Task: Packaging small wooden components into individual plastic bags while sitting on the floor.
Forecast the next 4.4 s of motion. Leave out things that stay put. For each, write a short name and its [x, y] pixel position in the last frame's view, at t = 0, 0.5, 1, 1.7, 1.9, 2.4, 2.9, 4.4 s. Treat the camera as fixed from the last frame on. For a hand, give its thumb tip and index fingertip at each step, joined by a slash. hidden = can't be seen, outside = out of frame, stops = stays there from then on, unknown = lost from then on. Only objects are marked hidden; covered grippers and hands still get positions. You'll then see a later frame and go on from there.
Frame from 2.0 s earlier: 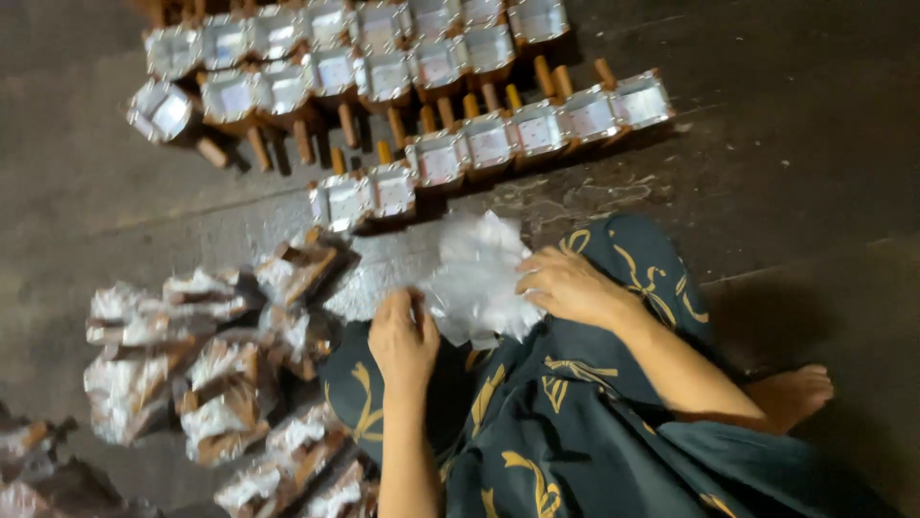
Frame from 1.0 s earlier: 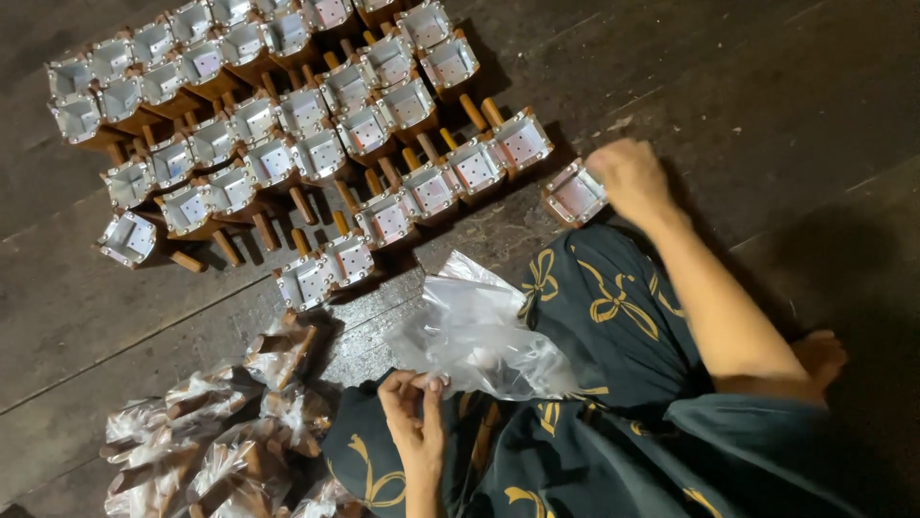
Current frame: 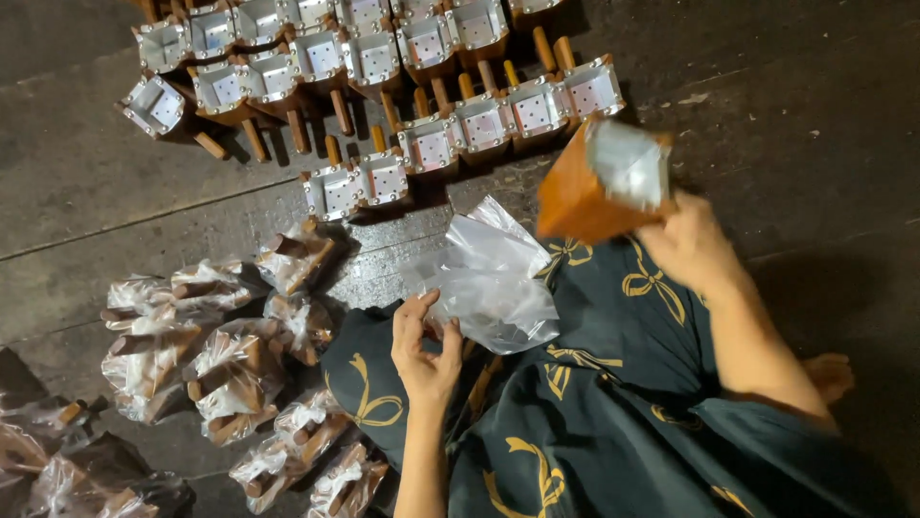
wooden block with metal top and peg handle: [604, 180] [490, 288] [459, 324] [471, 305] [474, 298] [479, 297] [487, 289] [495, 293]
clear plastic bag: [482, 299] [453, 313] [451, 319] [465, 306] [474, 300] [482, 292] [485, 286] [492, 288]
left hand: [450, 317]/[437, 297] [441, 341]/[423, 310] [451, 356]/[434, 319] [450, 346]/[421, 323] [428, 347]/[420, 334] [435, 307]/[443, 315] [429, 272]/[434, 277] [470, 269]/[468, 253]
right hand: [633, 229]/[642, 225] [533, 308]/[539, 306] [508, 300]/[513, 306] [500, 305]/[507, 267] [544, 297]/[556, 287] [524, 239]/[517, 237] [494, 248]/[491, 241] [496, 263]/[486, 268]

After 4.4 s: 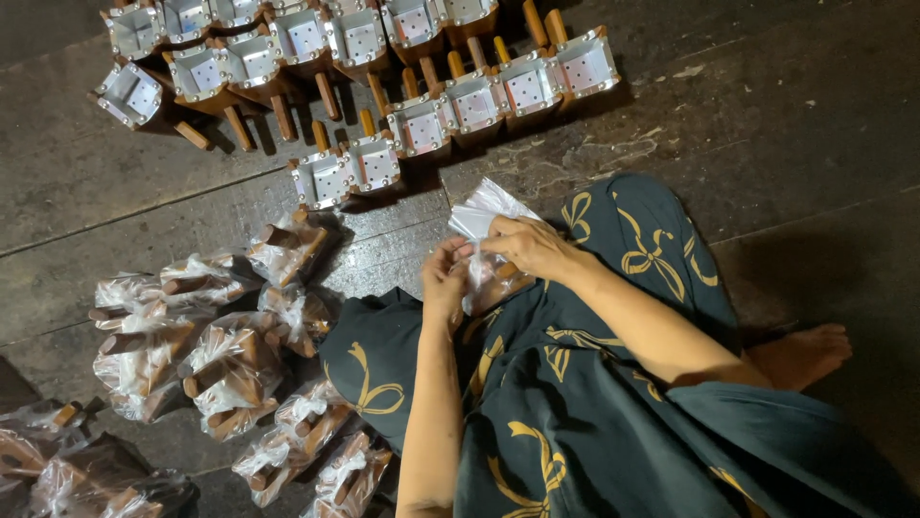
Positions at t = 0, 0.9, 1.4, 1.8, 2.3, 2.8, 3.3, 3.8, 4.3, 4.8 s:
wooden block with metal top and peg handle: [493, 279] [485, 275] [482, 266] [483, 269] [481, 274] [480, 274] [482, 270] [469, 273] [239, 285] [210, 290]
clear plastic bag: [490, 275] [482, 272] [480, 264] [480, 267] [479, 271] [478, 271] [480, 269] [469, 272] [233, 284] [209, 287]
left hand: [466, 256]/[464, 240] [427, 274]/[431, 268] [462, 248]/[458, 239] [469, 255]/[451, 222] [460, 254]/[447, 233] [462, 252]/[468, 248] [455, 256]/[446, 251] [488, 257]/[484, 240] [251, 306]/[213, 279] [218, 273]/[170, 255]
right hand: [493, 249]/[483, 255] [531, 239]/[525, 242] [466, 232]/[468, 218] [461, 245]/[461, 241] [474, 253]/[472, 248] [471, 247]/[467, 237] [495, 244]/[488, 237] [526, 204]/[524, 199] [521, 209]/[519, 201] [492, 228]/[506, 191]

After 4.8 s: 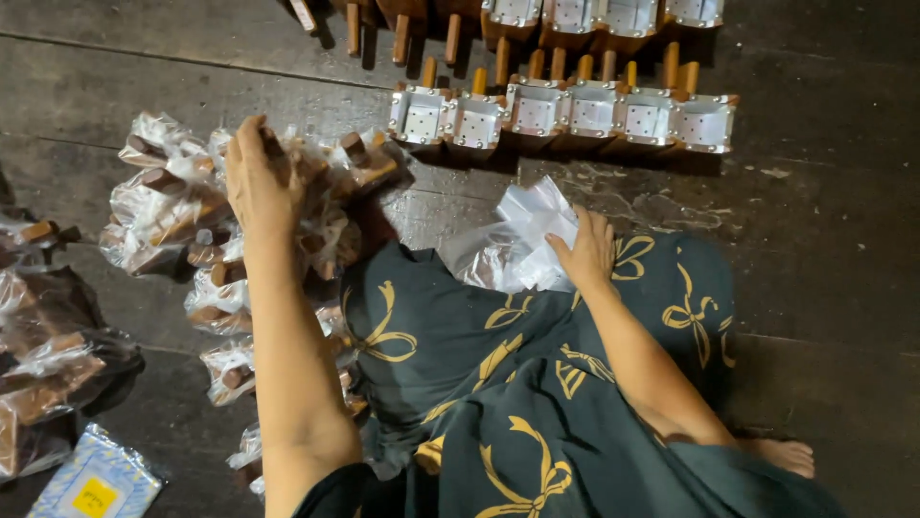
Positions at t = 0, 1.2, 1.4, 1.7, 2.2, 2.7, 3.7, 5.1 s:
wooden block with metal top and peg handle: [703, 125] [703, 125] [703, 125] [703, 125] [703, 125] [703, 125] [703, 125] [669, 195]
clear plastic bag: [496, 259] [525, 236] [535, 254] [531, 253] [479, 255] [471, 258] [499, 246] [519, 269]
left hand: [296, 160]/[263, 121] [427, 241]/[476, 229] [415, 296]/[498, 244] [454, 261]/[485, 244] [505, 256]/[487, 265] [505, 265]/[475, 244] [450, 245]/[454, 231] [485, 255]/[483, 256]
right hand: [550, 236]/[577, 208] [588, 215]/[583, 213] [597, 207]/[593, 212] [596, 206]/[600, 208] [506, 268]/[519, 253] [516, 261]/[522, 264] [568, 231]/[559, 244] [705, 211]/[691, 189]

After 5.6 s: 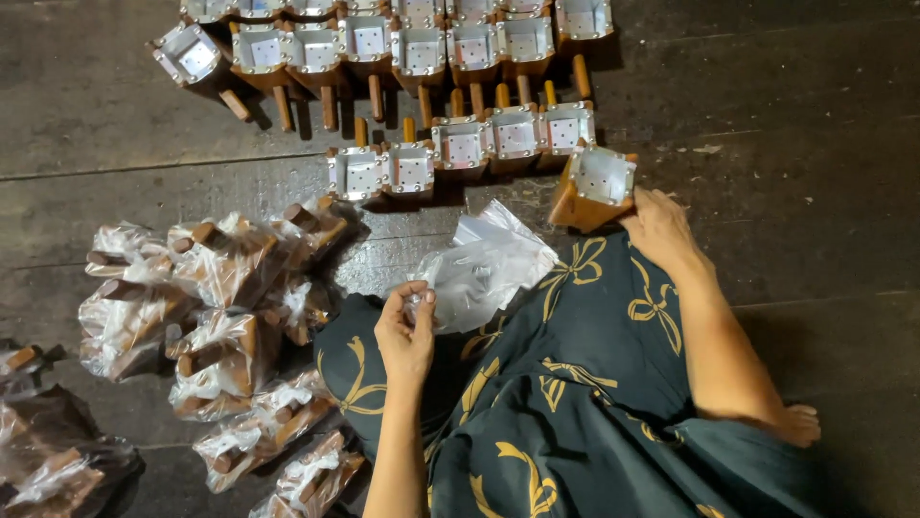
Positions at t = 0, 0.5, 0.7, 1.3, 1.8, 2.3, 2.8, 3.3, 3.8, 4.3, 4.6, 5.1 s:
wooden block with metal top and peg handle: [594, 189] [455, 295] [436, 301] [448, 301] [448, 291] [436, 284] [449, 288] [453, 290] stops
clear plastic bag: [469, 285] [428, 297] [422, 296] [439, 291] [441, 287] [460, 288] stops
left hand: [431, 295]/[426, 288] [407, 300]/[408, 296] [393, 305]/[393, 299] [430, 310]/[429, 300] [448, 309]/[431, 288] [443, 289]/[439, 284] [413, 311]/[387, 291] [424, 279]/[426, 290] [433, 263]/[421, 242] [452, 276]/[439, 250] [444, 273]/[432, 253] [437, 271]/[436, 254]
right hand: [627, 216]/[631, 214] [502, 275]/[500, 279] [484, 280]/[483, 274] [483, 300]/[486, 297] [468, 305]/[482, 265] [517, 300]/[535, 308] [526, 241]/[516, 234] [493, 278]/[489, 270] [460, 245]/[460, 235] [458, 253]/[449, 246] [455, 259]/[455, 256] [459, 275]/[449, 266]

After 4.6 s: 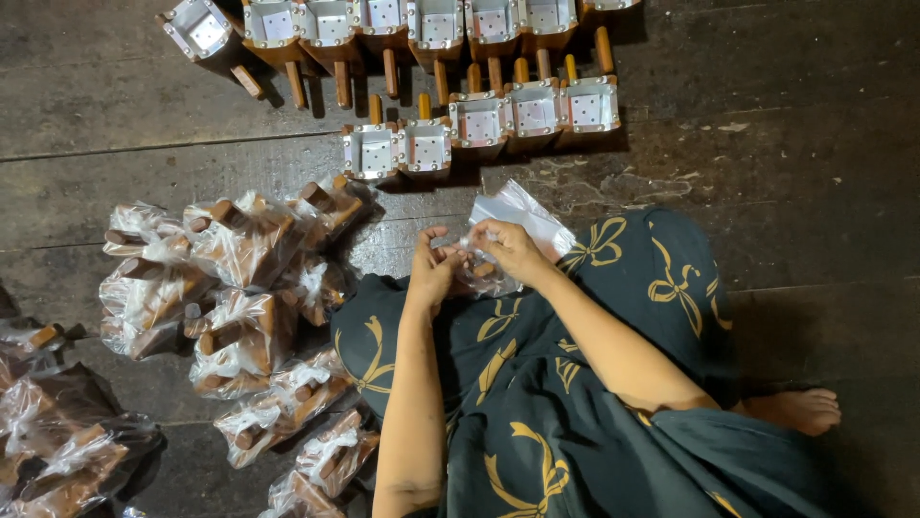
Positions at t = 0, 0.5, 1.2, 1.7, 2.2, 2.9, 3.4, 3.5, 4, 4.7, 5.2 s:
left hand: [460, 253]/[447, 233] [453, 251]/[451, 233] [434, 260]/[427, 228] [417, 270]/[409, 236] [433, 253]/[435, 251] [468, 241]/[450, 211] [465, 248]/[456, 220] [462, 247]/[456, 222] [460, 243]/[453, 222] [454, 244]/[447, 223] [460, 244]/[467, 237]
right hand: [471, 239]/[470, 236] [474, 255]/[465, 246] [496, 248]/[493, 245] [514, 253]/[511, 255] [491, 229]/[491, 227] [462, 230]/[463, 226] [480, 224]/[479, 202] [477, 225]/[473, 216] [483, 231]/[470, 219] [470, 245]/[471, 245] [473, 237]/[473, 237]

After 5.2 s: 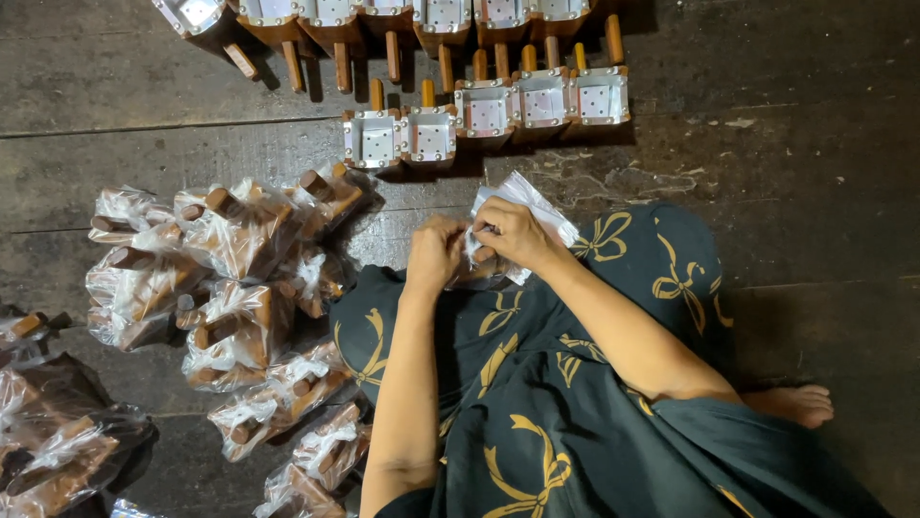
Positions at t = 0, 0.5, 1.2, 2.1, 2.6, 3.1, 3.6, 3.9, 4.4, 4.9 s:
wooden block with metal top and peg handle: [479, 259] [480, 257] [459, 278] [257, 485] [296, 440] [295, 431] [293, 437] [290, 451] stops
clear plastic bag: [479, 256] [480, 256] [458, 278] [251, 486] [294, 437] [294, 428] [293, 435] [288, 449] stops
clear plastic bag: hidden hidden hidden [516, 217] [516, 217] [516, 217] [517, 217] [522, 218] [525, 272] [530, 269]
left hand: [462, 237]/[469, 230] [457, 235]/[453, 235] [489, 274]/[489, 245] [239, 501]/[238, 475] [280, 448]/[267, 421] [305, 418]/[272, 394] [311, 414]/[268, 391] [336, 409]/[279, 379] [548, 308]/[533, 237] [545, 297]/[542, 250]
right hand: [476, 230]/[476, 230] [482, 230]/[480, 232] [537, 227]/[532, 206] [542, 219]/[535, 208] [557, 216]/[561, 194] [535, 219]/[542, 220] [542, 215]/[548, 216] [557, 216]/[560, 205] [541, 292]/[525, 269] [535, 291]/[544, 254]

